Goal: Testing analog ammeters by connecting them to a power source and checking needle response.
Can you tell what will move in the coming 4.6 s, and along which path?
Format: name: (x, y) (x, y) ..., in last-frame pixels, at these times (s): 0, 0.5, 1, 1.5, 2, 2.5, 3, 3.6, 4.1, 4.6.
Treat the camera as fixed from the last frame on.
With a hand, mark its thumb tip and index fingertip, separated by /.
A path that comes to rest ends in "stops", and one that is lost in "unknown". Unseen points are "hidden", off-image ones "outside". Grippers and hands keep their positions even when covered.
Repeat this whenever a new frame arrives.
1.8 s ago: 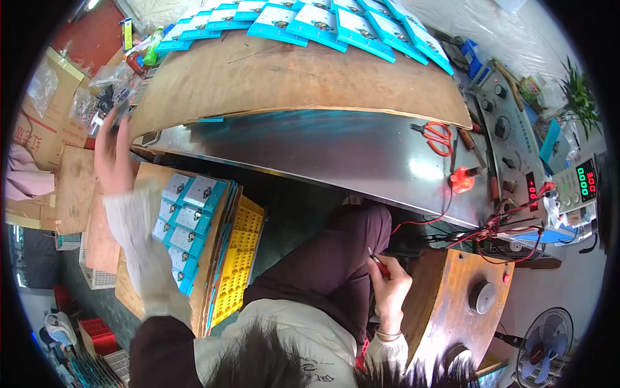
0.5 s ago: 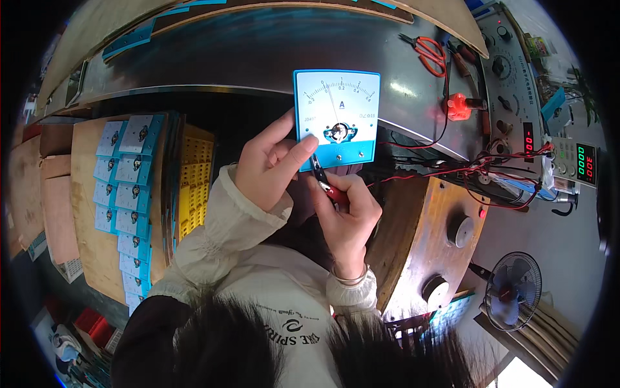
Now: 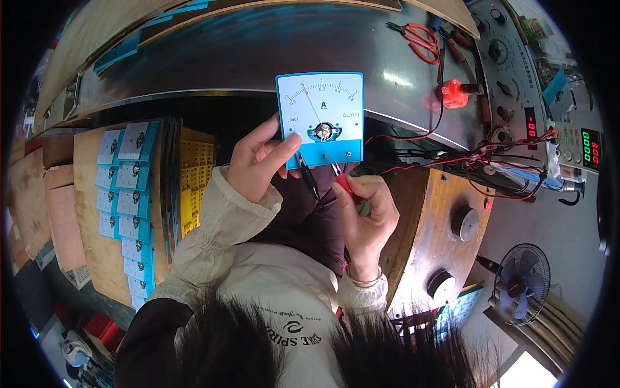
blue and white analog ammeter: (322, 119) (354, 137) (465, 290) (466, 296) (463, 295) (463, 294) (491, 246) (467, 219) (310, 139) (317, 136)
red alligator clip lead: (344, 182) (358, 189) hidden hidden hidden hidden hidden hidden (308, 188) (324, 190)
black alligator clip lead: (308, 178) (333, 184) hidden hidden hidden hidden hidden hidden (288, 193) (301, 194)
small black cylinder: hidden hidden (380, 215) (381, 219) (369, 213) (366, 215) (361, 208) (286, 166) hidden hidden
left hand: (298, 138)/(292, 111) (328, 159)/(325, 129) (377, 222)/(392, 193) (380, 226)/(390, 202) (368, 219)/(379, 197) (365, 220)/(376, 199) (359, 216)/(372, 193) (293, 177)/(301, 153) (282, 163)/(285, 125) (295, 163)/(292, 124)
right hand: (337, 185)/(352, 186) (333, 190)/(408, 157) (453, 282)/(464, 301) (457, 287)/(465, 309) (454, 285)/(463, 308) (454, 286)/(463, 307) (477, 238)/(492, 261) (445, 202)/(472, 230) (303, 200)/(306, 193) (318, 197)/(326, 189)

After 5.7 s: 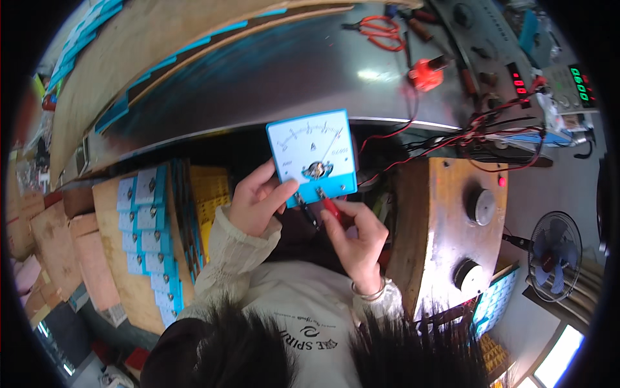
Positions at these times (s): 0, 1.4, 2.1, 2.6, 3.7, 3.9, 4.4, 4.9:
blue and white analog ammeter: (313, 156) (133, 279) stops
blue and white analog ammeter: hidden hidden outside (207, 123) (289, 147) (292, 147) (329, 158) (493, 284)
red alligator clip lead: (329, 206) (331, 203) (335, 221) (346, 209) (335, 202) (324, 196) (344, 206) hidden
black alligator clip lead: (307, 212) hidden (323, 213) (335, 199) (295, 206) (296, 205) (322, 208) hidden
left hand: (295, 185)/(290, 152) (140, 283)/(132, 290) outside (200, 168)/(193, 132) (275, 172)/(270, 139) (276, 174)/(274, 141) (315, 184)/(309, 147) (363, 215)/(363, 177)
right hand: (325, 214)/(337, 204) (315, 204)/(322, 199) (321, 217)/(328, 207) (327, 204)/(337, 196) (323, 208)/(343, 198) (320, 200)/(330, 198) (310, 208)/(389, 157) (480, 274)/(492, 296)

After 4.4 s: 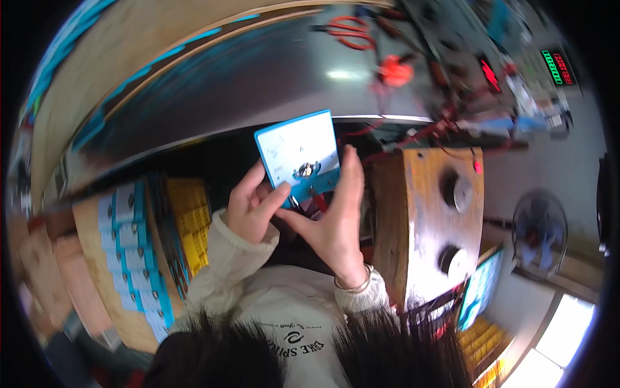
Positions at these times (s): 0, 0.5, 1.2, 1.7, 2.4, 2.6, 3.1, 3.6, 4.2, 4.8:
blue and white analog ammeter: (299, 156) (479, 262) (478, 264) (479, 263) (480, 259) (446, 214) (248, 162) (258, 157) (269, 156) (288, 161)
red alligator clip lead: (319, 202) hidden hidden hidden hidden hidden (257, 206) (280, 202) (294, 203) (308, 210)
black alligator clip lead: (296, 207) hidden hidden hidden hidden hidden (239, 218) (258, 213) (269, 212) (285, 217)
small black cylinder: hidden (336, 206) (359, 228) (362, 229) (338, 211) (328, 203) hidden hidden hidden hidden
left hand: (287, 183)/(278, 147) (339, 209)/(335, 172) (360, 234)/(363, 203) (364, 233)/(368, 205) (357, 224)/(365, 203) (336, 216)/(341, 187) (223, 192)/(218, 159) (240, 189)/(232, 156) (252, 189)/(245, 156) (270, 188)/(263, 153)
right hand: (285, 208)/(359, 149) (464, 254)/(480, 273) (465, 257)/(479, 277) (467, 257)/(482, 276) (467, 251)/(482, 264) (415, 215)/(456, 224) (257, 215)/(267, 195) (280, 209)/(308, 179) (290, 208)/(302, 195) (305, 212)/(317, 206)

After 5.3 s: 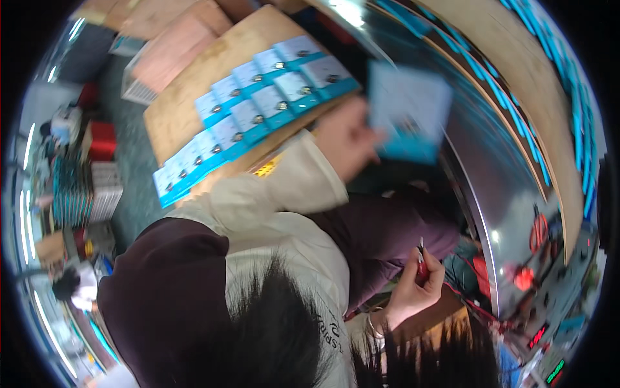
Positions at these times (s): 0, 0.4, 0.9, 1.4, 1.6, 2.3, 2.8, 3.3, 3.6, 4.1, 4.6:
blue and white analog ammeter: (408, 113) (165, 123) (188, 126) stops
blue and white analog ammeter: hidden hidden hidden (584, 129) (584, 129) (506, 193) (479, 234) (475, 238) (476, 242) (426, 374) outside
red alligator clip lead: (422, 270) (415, 256) (418, 265) (426, 277) (426, 274) (439, 302) (432, 274) (442, 270) (449, 274) hidden hidden
black alligator clip lead: hidden hidden hidden (426, 267) (427, 264) (443, 290) (436, 256) (436, 260) (438, 265) hidden hidden
small black cylinder: hidden hidden hidden hidden (538, 64) hidden hidden hidden hidden hidden (423, 324)
left hand: (381, 135)/(374, 122) (160, 134)/(159, 133) (175, 143)/(174, 139) outside unknown
right hand: (414, 251)/(422, 251) (408, 245)/(414, 248) (414, 255)/(418, 257) (422, 267)/(430, 269) (421, 266)/(433, 267) (438, 284)/(444, 289) (424, 254)/(436, 262) (438, 269)/(446, 276) (438, 271)/(461, 279) (422, 360)/(419, 387) outside

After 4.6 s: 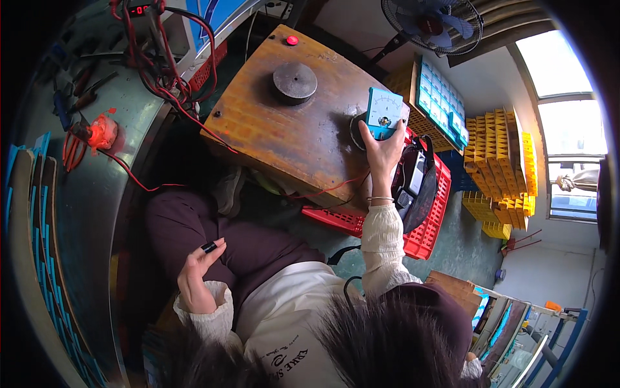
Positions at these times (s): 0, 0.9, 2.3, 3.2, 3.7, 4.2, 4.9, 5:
blue and white analog ammeter: (385, 113) (385, 112) (115, 306) (119, 289) (125, 284) (122, 276) (267, 61) (271, 65)
red alligator clip lead: hidden hidden (154, 308) (159, 296) (165, 294) (159, 290) hidden hidden
black alligator clip lead: hidden hidden (152, 330) (157, 316) (161, 313) (157, 305) hidden hidden
small black cylinder: (209, 247) (212, 240) hidden hidden hidden hidden (143, 282) (146, 285)
left hand: (187, 260)/(219, 245) (215, 252)/(205, 225) (130, 328)/(117, 309) (131, 313)/(122, 294) (134, 310)/(126, 289) (136, 302)/(125, 281) (151, 282)/(125, 267) (153, 284)/(131, 269)
right hand: (361, 125)/(403, 121) (365, 126)/(404, 116) (161, 316)/(157, 308) (164, 303)/(159, 293) (172, 303)/(164, 291) (165, 302)/(130, 248) (248, 86)/(291, 57) (252, 88)/(294, 60)

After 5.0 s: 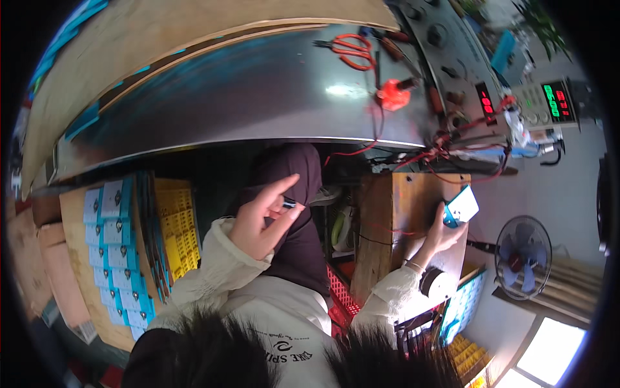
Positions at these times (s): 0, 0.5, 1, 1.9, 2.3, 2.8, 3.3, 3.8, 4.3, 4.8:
blue and white analog ammeter: (460, 208) (292, 187) (247, 178) (261, 179) (278, 180) (239, 178) (115, 356) (112, 321) hidden hidden
red alligator clip lead: hidden hidden (269, 226) (286, 229) (299, 230) (275, 246) (277, 226) (289, 218) (297, 216) (310, 239)
black alligator clip lead: hidden hidden (239, 235) (256, 237) (272, 239) (261, 239) (269, 229) (277, 219) (285, 209) hidden
left hand: (297, 214)/(296, 180) (269, 220)/(266, 193) (226, 208)/(228, 178) (242, 209)/(241, 181) (260, 209)/(258, 181) (233, 222)/(225, 202) (124, 362)/(122, 362) (120, 333)/(120, 334) unknown
right hand: (442, 204)/(467, 218) (257, 232)/(327, 186) (263, 234)/(268, 222) (279, 233)/(289, 224) (292, 235)/(304, 227) (255, 243)/(260, 232) (260, 226)/(274, 221) (272, 216)/(284, 211) (283, 215)/(291, 203) (299, 239)/(306, 228)

